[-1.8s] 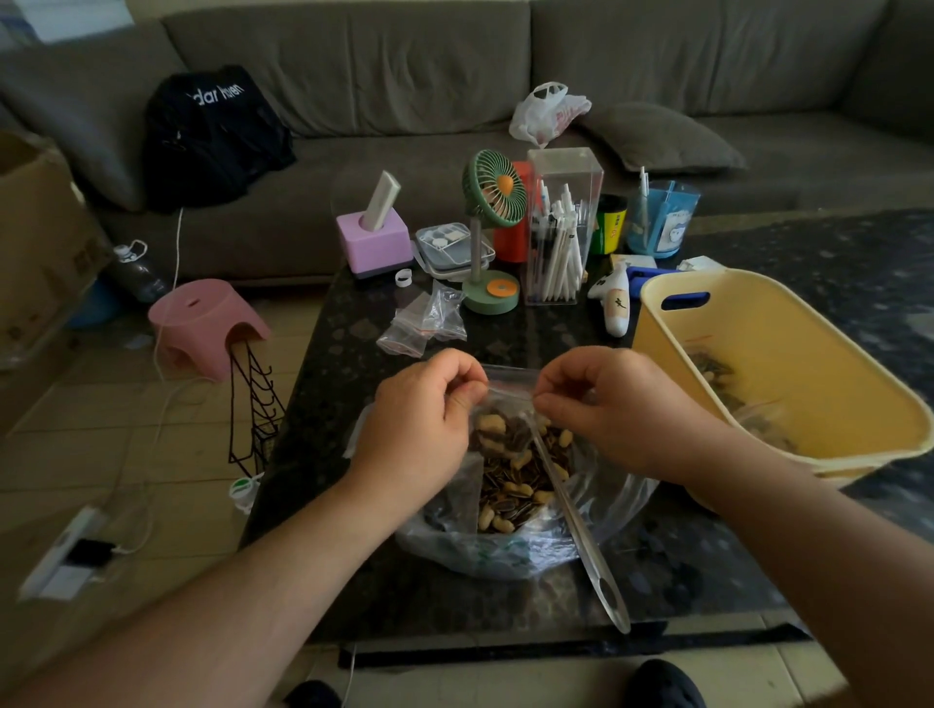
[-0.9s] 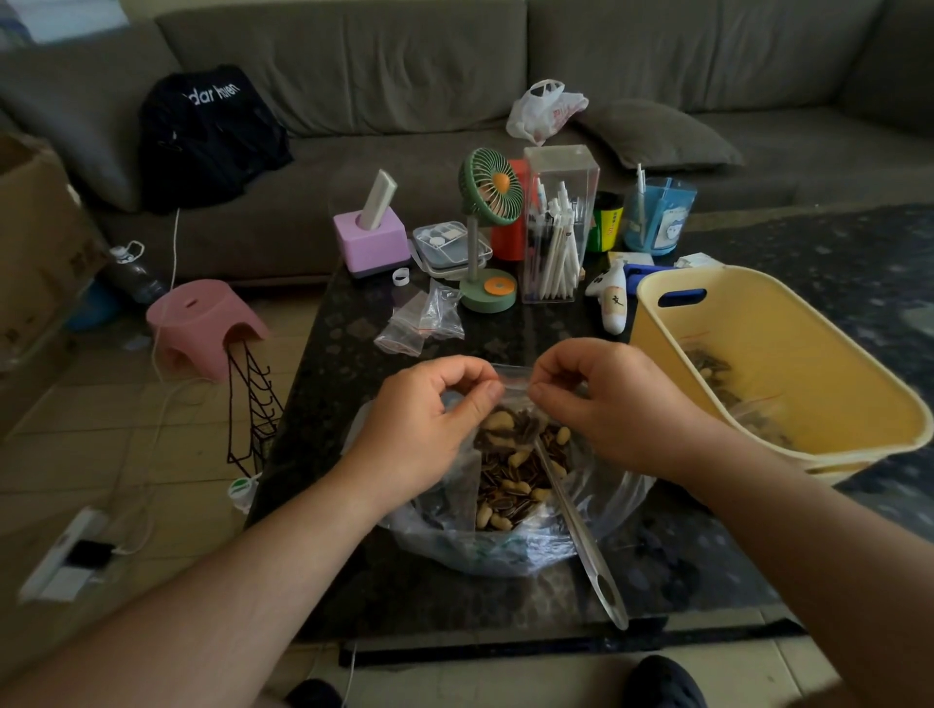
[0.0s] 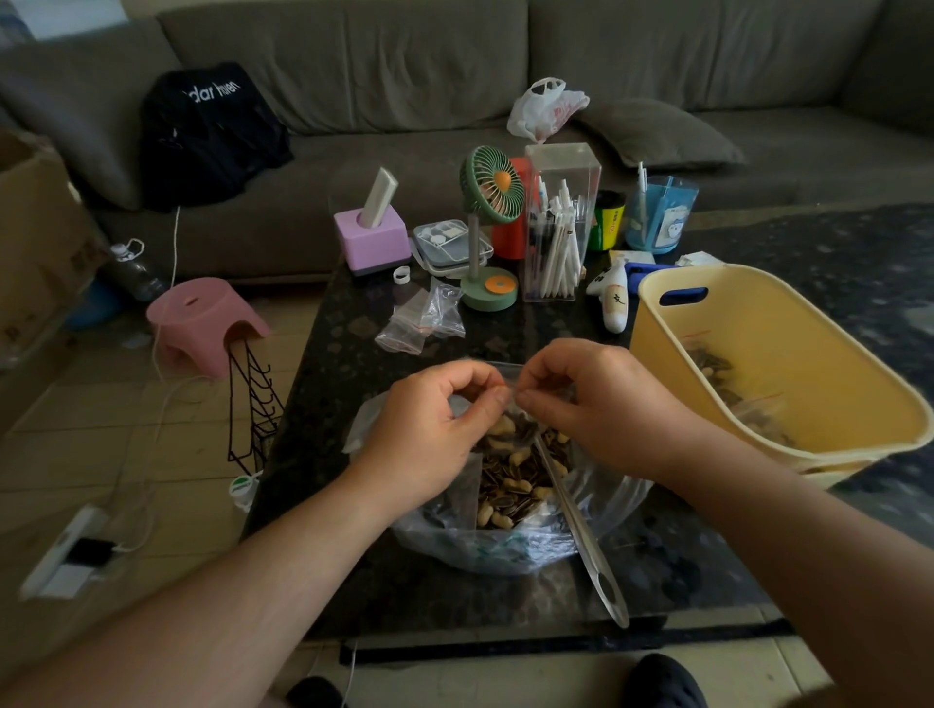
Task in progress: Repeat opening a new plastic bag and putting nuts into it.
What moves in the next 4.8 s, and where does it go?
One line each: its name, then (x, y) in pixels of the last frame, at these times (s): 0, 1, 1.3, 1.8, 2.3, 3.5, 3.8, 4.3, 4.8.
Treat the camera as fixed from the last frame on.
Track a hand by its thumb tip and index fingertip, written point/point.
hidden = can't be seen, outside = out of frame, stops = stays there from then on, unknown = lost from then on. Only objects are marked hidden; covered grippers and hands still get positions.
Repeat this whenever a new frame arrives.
small clear zip bag: (506, 413) (510, 417) (513, 414) (508, 414) (526, 402) (543, 354) (682, 267) (723, 376) (725, 384)
left hand: (502, 390)/(510, 394) (503, 396)/(504, 397) (503, 397)/(510, 396) (488, 382)/(499, 381) (514, 404)/(524, 386) (516, 351)/(528, 350) (640, 263)/(651, 266) (689, 337)/(701, 346) (700, 324)/(695, 313)
right hand: (519, 398)/(519, 391) (532, 399)/(536, 401) (538, 400)/(543, 404) (540, 400)/(543, 400) (557, 353)/(551, 361) (542, 344)/(544, 356) (684, 254)/(663, 263) (734, 356)/(735, 349) (741, 366)/(726, 349)

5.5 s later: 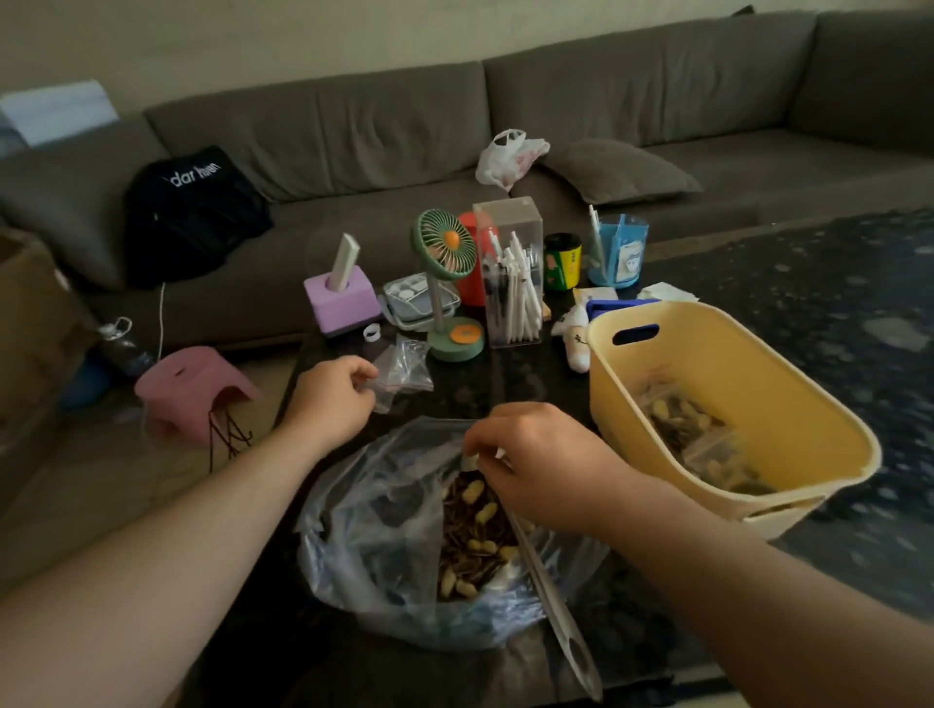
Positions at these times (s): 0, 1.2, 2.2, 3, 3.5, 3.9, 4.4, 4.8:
small clear zip bag: (400, 371) (441, 407) (452, 469) (463, 478) (454, 473) (432, 549) (436, 517) (436, 540)
long metal spoon: (539, 577) (539, 577) (539, 577) (539, 577) (539, 577) (536, 573) (554, 477) (521, 456)
left hand: (369, 390)/(379, 375) (440, 455)/(451, 444) (478, 522)/(452, 423) (498, 533)/(467, 430) (487, 510)/(455, 440) (446, 599)/(448, 542) (468, 573)/(456, 500) (471, 595)/(458, 527)
right hand: (478, 450)/(457, 446) (411, 424)/(448, 437) (469, 482)/(454, 480) (477, 462)/(471, 468) (449, 449)/(458, 456) (533, 520)/(490, 522) (520, 463)/(493, 442) (503, 448)/(521, 479)

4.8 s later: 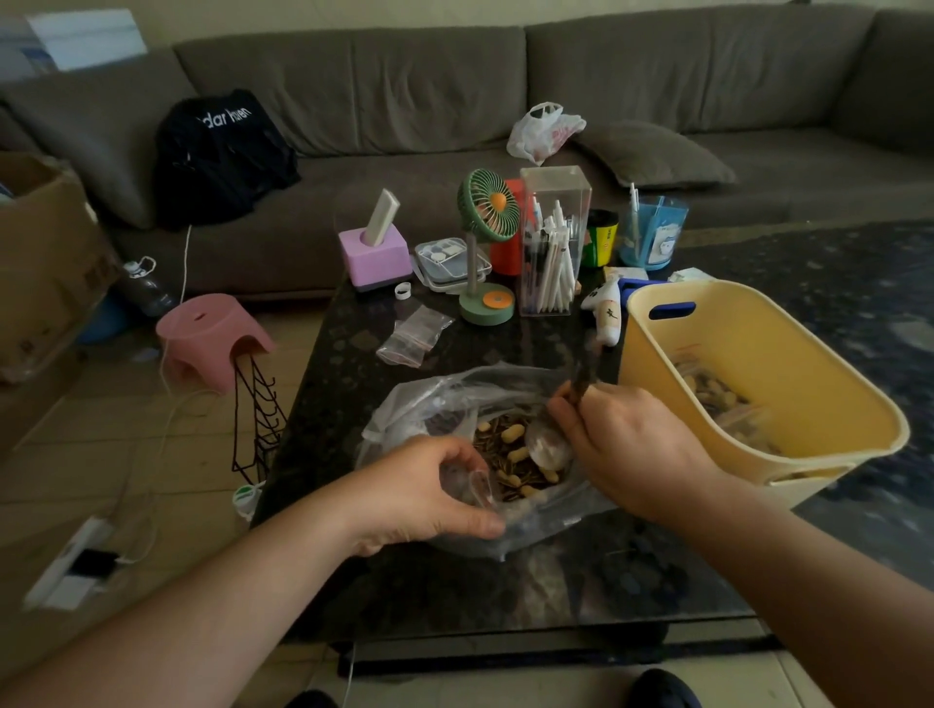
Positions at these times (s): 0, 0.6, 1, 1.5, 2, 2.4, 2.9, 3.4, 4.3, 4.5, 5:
small clear zip bag: (467, 485) (480, 460) (459, 472) (476, 428) (505, 432) (504, 433) (502, 429) (499, 427) (479, 411) (485, 417) (489, 441)
long metal spoon: (572, 404) (592, 388) (615, 381) (628, 346) (611, 297) (579, 307) (571, 311) (569, 314) (598, 321) (595, 327) (579, 368)
large clear plastic bag of nuts: (492, 460) (514, 459) stops
left hand: (511, 528)/(495, 470) (516, 440)/(507, 423) (500, 461)/(498, 443) (516, 467)/(495, 395) (543, 456)/(506, 397) (542, 455)/(504, 398) (538, 451)/(502, 397) (536, 453)/(501, 400) (517, 431)/(482, 373) (514, 439)/(486, 380) (509, 439)/(497, 401)
right hand: (551, 398)/(565, 428) (561, 393)/(558, 429) (584, 385)/(570, 413) (599, 344)/(583, 378) (575, 313)/(574, 351) (549, 334)/(557, 360) (544, 335)/(556, 354) (542, 333)/(550, 353) (571, 342)/(582, 374) (568, 346)/(575, 373) (563, 382)/(569, 400)

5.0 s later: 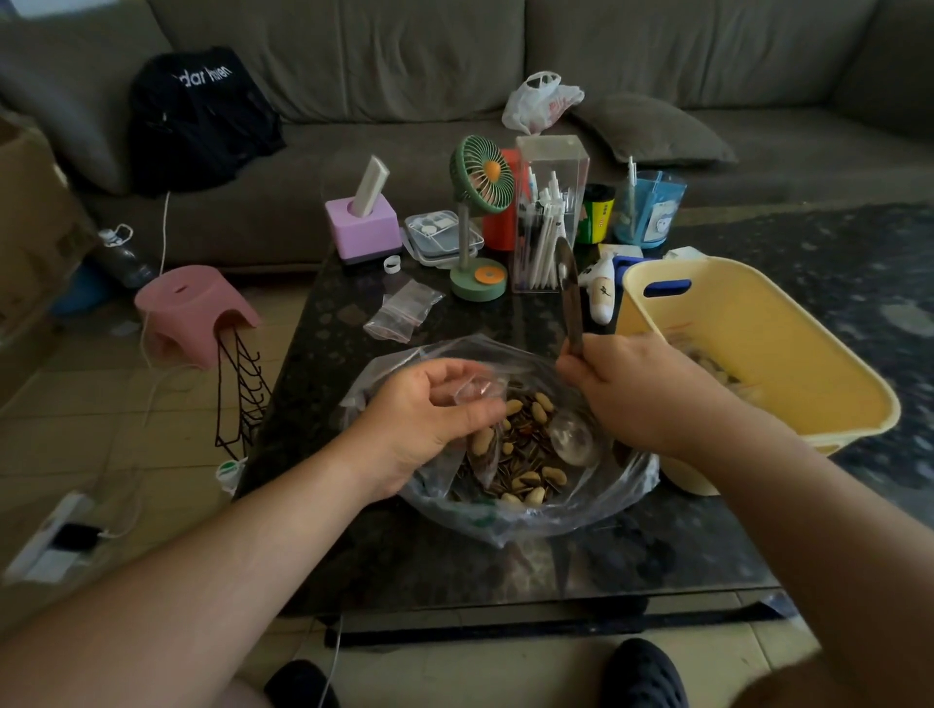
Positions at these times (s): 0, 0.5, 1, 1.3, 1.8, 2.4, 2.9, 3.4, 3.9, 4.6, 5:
small clear zip bag: (479, 418) (483, 464) (461, 411) (467, 418) (478, 418) (467, 402) (458, 386) (442, 451) (446, 427) (461, 424) (423, 410)
long metal spoon: (574, 343) (558, 374) (603, 335) (627, 294) (592, 287) (564, 323) (622, 282) (561, 368) (546, 370) (556, 361) (572, 342)
large clear plastic bag of nuts: (499, 439) (500, 449) (501, 448) (501, 448) (501, 448) (501, 448) (501, 448) (501, 448) (470, 446) (492, 463) (457, 441)
left hand: (500, 415)/(488, 378) (508, 448)/(511, 435) (488, 418)/(478, 375) (499, 447)/(487, 380) (511, 448)/(492, 383) (503, 427)/(481, 381) (487, 398)/(463, 350) (480, 437)/(465, 411) (479, 407)/(445, 363) (475, 392)/(470, 385) (458, 415)/(437, 354)
right hand: (556, 358)/(561, 377) (532, 389)/(549, 420) (573, 344)/(564, 372) (590, 308)/(581, 338) (556, 309)/(559, 336) (526, 330)/(518, 345) (573, 292)/(561, 315) (536, 374)/(544, 402) (520, 386)/(525, 409) (528, 370)/(522, 388) (544, 354)/(536, 373)

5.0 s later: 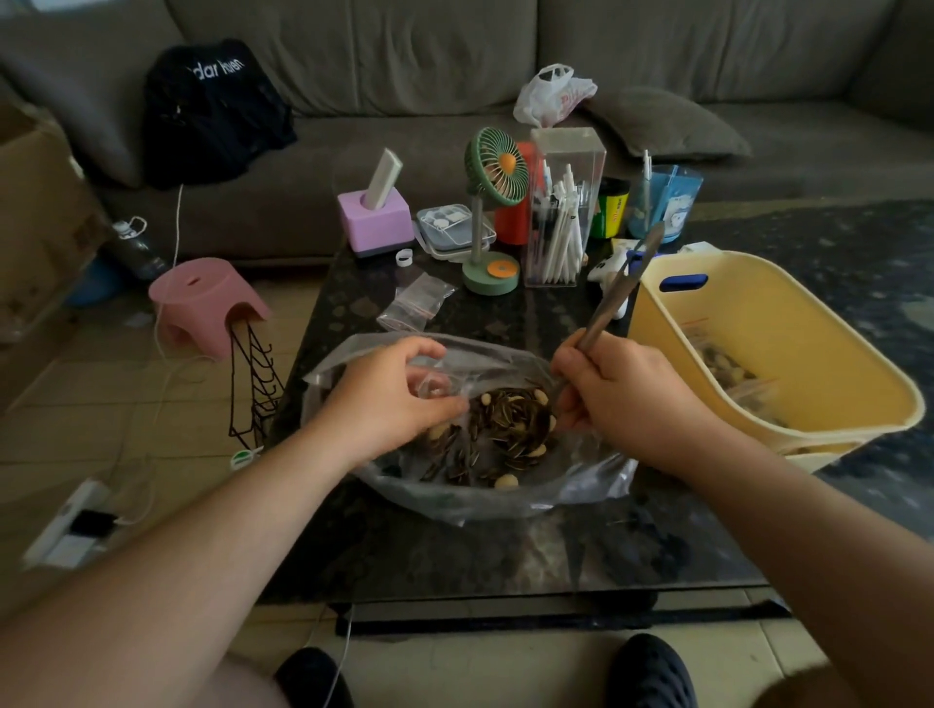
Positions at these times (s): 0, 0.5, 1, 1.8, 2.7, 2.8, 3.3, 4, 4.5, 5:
small clear zip bag: (438, 401) (462, 407) (464, 403) (461, 406) (446, 418) (445, 425) (492, 413) (517, 417) (514, 396) (506, 385)
long metal spoon: (591, 334) (592, 288) (574, 302) (583, 311) (572, 479) (571, 479) (576, 491) stops
left hand: (472, 407)/(452, 346) (492, 432)/(477, 354) (490, 435)/(475, 347) (487, 431)/(465, 368) (470, 435)/(472, 412) (447, 435)/(468, 418) (491, 409)/(491, 385) (514, 439)/(517, 375) (516, 425)/(520, 371) (524, 416)/(519, 369)
right hand: (560, 346)/(552, 366) (553, 306)/(547, 328) (536, 320)/(530, 334) (553, 323)/(549, 337) (575, 445)/(519, 433) (568, 434)/(523, 427) (508, 417)/(507, 354) (535, 392)/(539, 388) (541, 370)/(542, 368) (534, 362)/(535, 363)

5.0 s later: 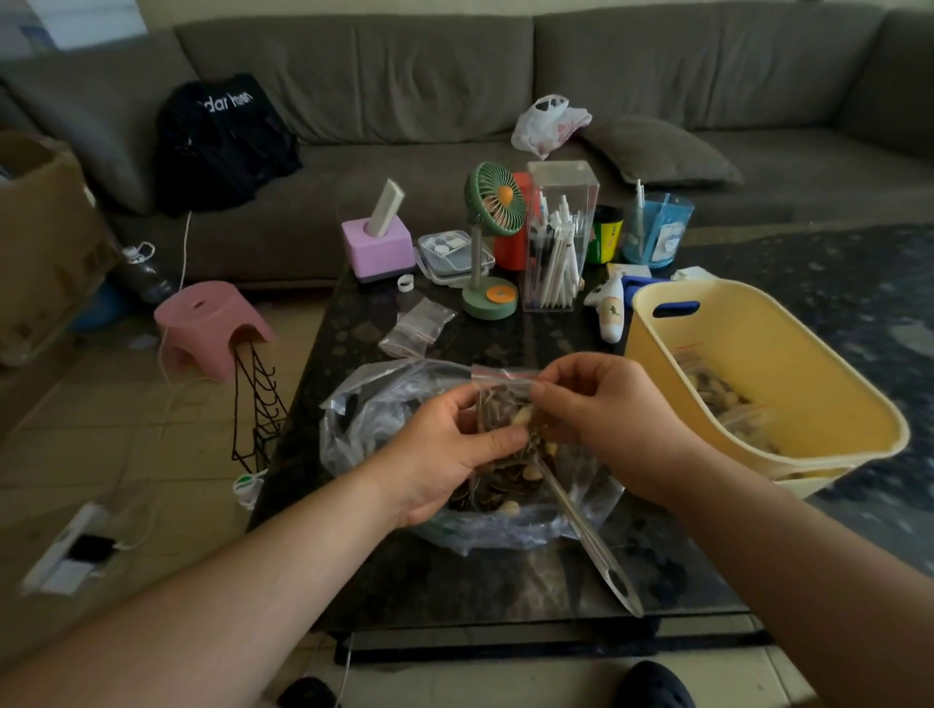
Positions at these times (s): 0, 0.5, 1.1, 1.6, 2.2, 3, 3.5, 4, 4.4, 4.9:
small clear zip bag: (505, 410) (515, 407) (513, 414) (510, 412) (502, 428) (503, 421) (499, 423) (501, 426) (501, 431) (501, 436)
left hand: (522, 441)/(518, 394) (531, 448)/(528, 393) (518, 456)/(520, 402) (503, 444)/(505, 385) (489, 397)/(505, 395) (462, 386)/(477, 389) (471, 384)/(485, 392) (486, 392)/(497, 394) (491, 396)/(499, 396) (490, 399)/(502, 398)
right hand: (532, 388)/(532, 389) (530, 393)/(527, 392) (518, 443)/(510, 404) (531, 446)/(506, 376) (526, 396)/(519, 395) (535, 390)/(532, 395) (520, 393)/(519, 399) (518, 396)/(516, 401) (516, 398)/(513, 405) (506, 404)/(504, 406)

